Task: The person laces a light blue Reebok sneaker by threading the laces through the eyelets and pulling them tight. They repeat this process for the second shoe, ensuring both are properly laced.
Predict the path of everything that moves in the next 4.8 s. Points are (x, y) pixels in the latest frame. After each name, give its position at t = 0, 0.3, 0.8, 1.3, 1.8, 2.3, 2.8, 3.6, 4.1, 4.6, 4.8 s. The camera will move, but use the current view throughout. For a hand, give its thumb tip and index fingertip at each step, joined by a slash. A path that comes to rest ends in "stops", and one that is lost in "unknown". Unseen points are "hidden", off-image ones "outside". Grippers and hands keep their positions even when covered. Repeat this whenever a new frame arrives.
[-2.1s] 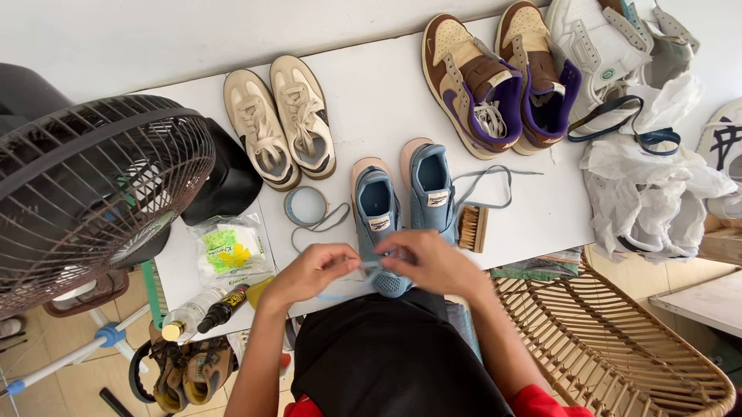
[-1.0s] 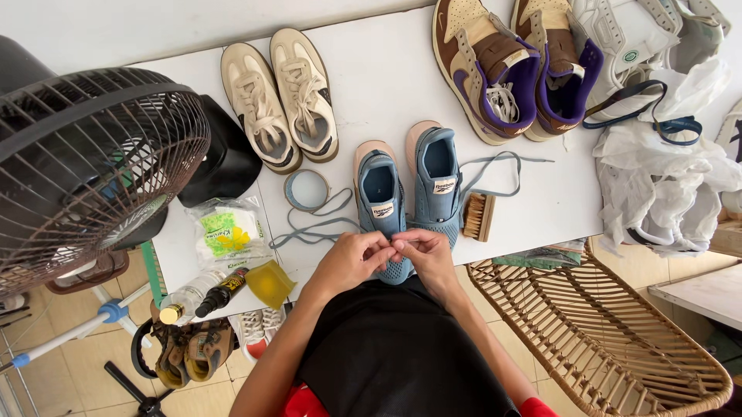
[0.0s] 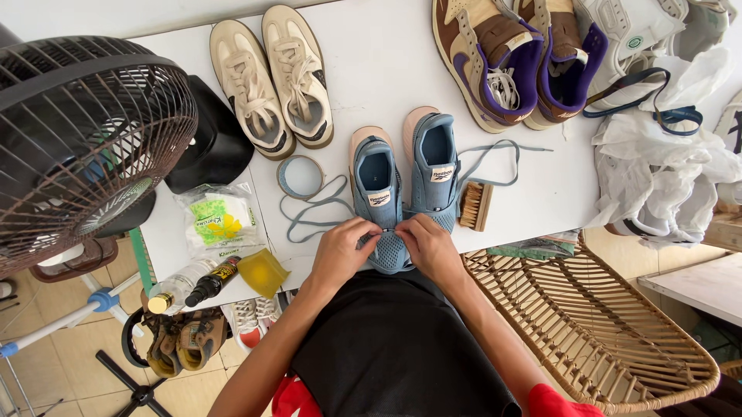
light blue shoelace: (315, 213) (314, 213) (313, 215) (313, 217) (310, 213) (334, 218) (315, 219) (314, 215) (350, 234) (333, 227) (344, 244)
left hand: (379, 237)/(381, 234) (378, 236)/(380, 235) (378, 236)/(380, 233) (377, 237)/(378, 231) (377, 234)/(372, 232) (321, 226)/(324, 223) (373, 236)/(366, 236) (358, 245)/(361, 219) (346, 230)/(343, 231) (371, 265)/(369, 261) (312, 236)/(312, 237)
right hand: (399, 231)/(396, 231) (396, 232)/(395, 233) (395, 233)/(395, 234) (383, 235)/(380, 236) (383, 235)/(394, 226) (386, 239)/(395, 235) (397, 263)/(409, 279) (384, 269)/(400, 273) (410, 290)/(412, 310) (388, 277)/(395, 290) (419, 267)/(419, 285)

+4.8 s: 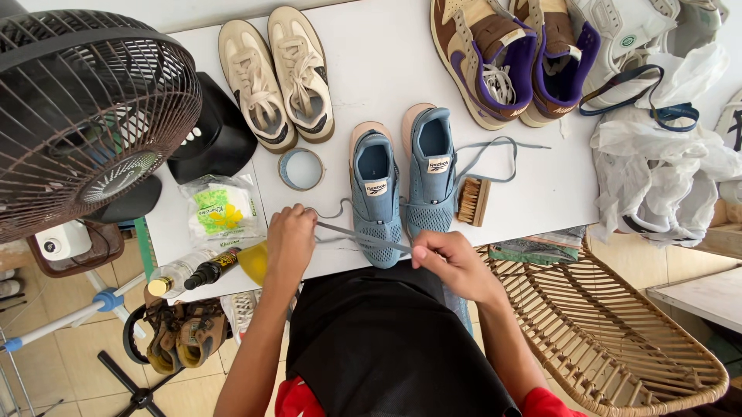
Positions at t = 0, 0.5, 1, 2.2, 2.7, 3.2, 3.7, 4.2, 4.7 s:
light blue shoelace: (342, 231) (357, 229) (306, 209) stops
left hand: (312, 226)/(312, 227) (356, 232)/(357, 236) (390, 246)/(388, 234) (388, 205)/(393, 169) (391, 203)/(391, 173) (390, 195)/(395, 181) (400, 204)/(388, 202) (398, 201)/(381, 206) (395, 199)/(376, 206)
right hand: (413, 248)/(413, 266) (413, 238)/(416, 254) (389, 236)/(397, 248) (400, 218)/(405, 213) (403, 218)/(404, 215) (401, 216)/(405, 214) (402, 217)/(407, 217) (404, 215)/(406, 217) (399, 211)/(402, 217)

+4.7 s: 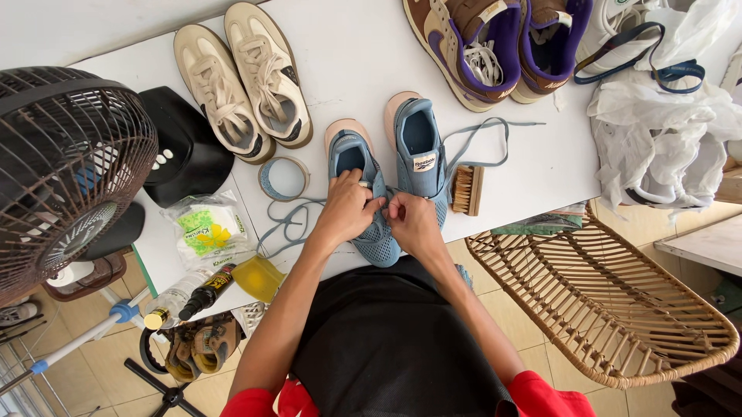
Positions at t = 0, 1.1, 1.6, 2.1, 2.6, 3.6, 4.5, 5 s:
light blue Reebok sneaker: (364, 192) (366, 192) (358, 195) (358, 194) (347, 197) (347, 198) (343, 194) (341, 195)
light blue shoelace: (289, 222) (289, 221) (279, 219) (281, 225) (296, 239) (267, 211) (286, 238) (283, 237)
left hand: (384, 202)/(366, 211) (381, 202)/(366, 210) (363, 207)/(349, 208) (371, 208)/(359, 206) (351, 212)/(355, 192) (353, 213)/(360, 197) (348, 222)/(353, 194) (348, 227)/(353, 199)
right hand: (389, 214)/(394, 220) (390, 219)/(389, 218) (374, 218)/(371, 217) (381, 221)/(380, 219) (361, 220)/(364, 223) (364, 223)/(366, 222) (358, 219)/(358, 219) (356, 220)/(356, 220)

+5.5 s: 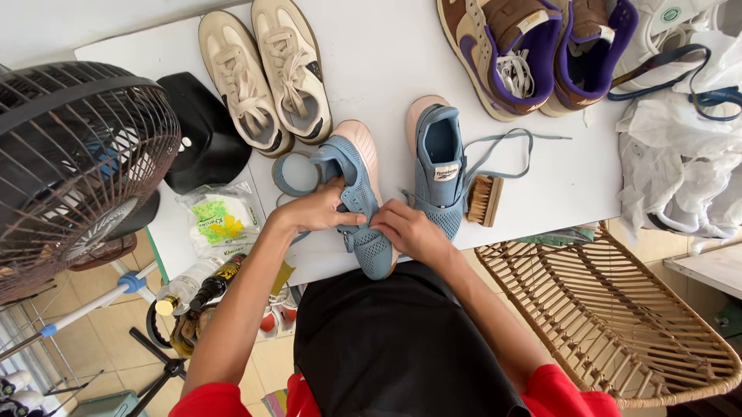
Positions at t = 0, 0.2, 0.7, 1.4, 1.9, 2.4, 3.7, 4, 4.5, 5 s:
light blue shoelace: (298, 236) (282, 204) (281, 204) (298, 237) (292, 237) stops
left hand: (361, 222)/(366, 200) (360, 218)/(365, 199) (363, 216)/(369, 198) (362, 221)/(364, 197) (358, 232)/(363, 211) (356, 226)/(362, 207) (350, 231)/(357, 215) (351, 233)/(359, 215) (350, 236)/(358, 213) (348, 235)/(353, 214)
right hand: (372, 223)/(371, 223) (375, 226)/(378, 226) (379, 226)/(381, 227) (368, 224)/(372, 227) (364, 225)/(366, 225) (366, 225)/(370, 229) (362, 226)/(362, 229) (360, 223)/(360, 224) (354, 229)/(364, 226) (353, 235)/(365, 239)

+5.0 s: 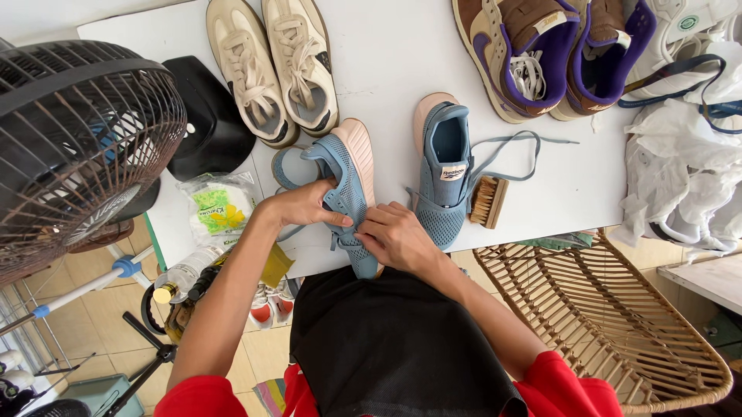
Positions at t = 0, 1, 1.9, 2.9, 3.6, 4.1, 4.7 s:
light blue Reebok sneaker: (350, 196) (348, 195) (358, 196) (356, 200) (357, 197) (362, 196) (366, 196)
light blue shoelace: (290, 232) (286, 234) (292, 230) (291, 236) (280, 200) (280, 201) (290, 215)
left hand: (350, 232)/(355, 212) (345, 234)/(355, 217) (359, 218)/(361, 212) (357, 230)/(369, 214) (362, 221)/(370, 194) (368, 219)/(361, 186) (367, 212)/(355, 196)
right hand: (355, 234)/(367, 238) (358, 226)/(367, 231) (365, 228)/(366, 228) (369, 230)/(368, 232) (364, 230)/(370, 235) (374, 234)/(377, 233) (375, 232)/(377, 229)

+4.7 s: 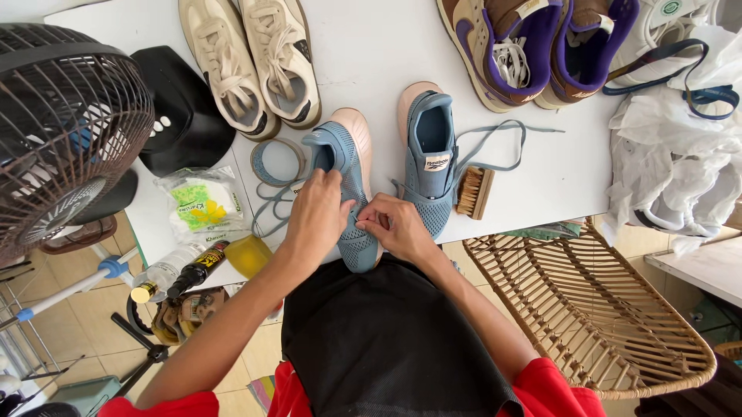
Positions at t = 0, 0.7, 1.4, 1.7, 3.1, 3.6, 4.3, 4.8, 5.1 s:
light blue Reebok sneaker: (350, 188) (354, 186) (355, 186) (354, 188) (331, 186) (324, 188) (329, 188) (334, 188) (336, 188)
light blue shoelace: (271, 208) (272, 200) (278, 203) (274, 208) (258, 192) (264, 231) (254, 194) stops
left hand: (351, 205)/(338, 188) (359, 216)/(361, 208) (360, 211)/(342, 180) (361, 207)/(354, 209) (331, 209)/(332, 201) (326, 216)/(330, 208) (336, 213)/(332, 216) stops
right hand: (359, 224)/(361, 222) (366, 217)/(363, 220) (369, 219)/(371, 217) (366, 221)/(367, 220) (339, 222)/(344, 224) (327, 221)/(329, 227) (336, 221)/(334, 220) (339, 219)/(338, 219) (341, 219)/(346, 221)

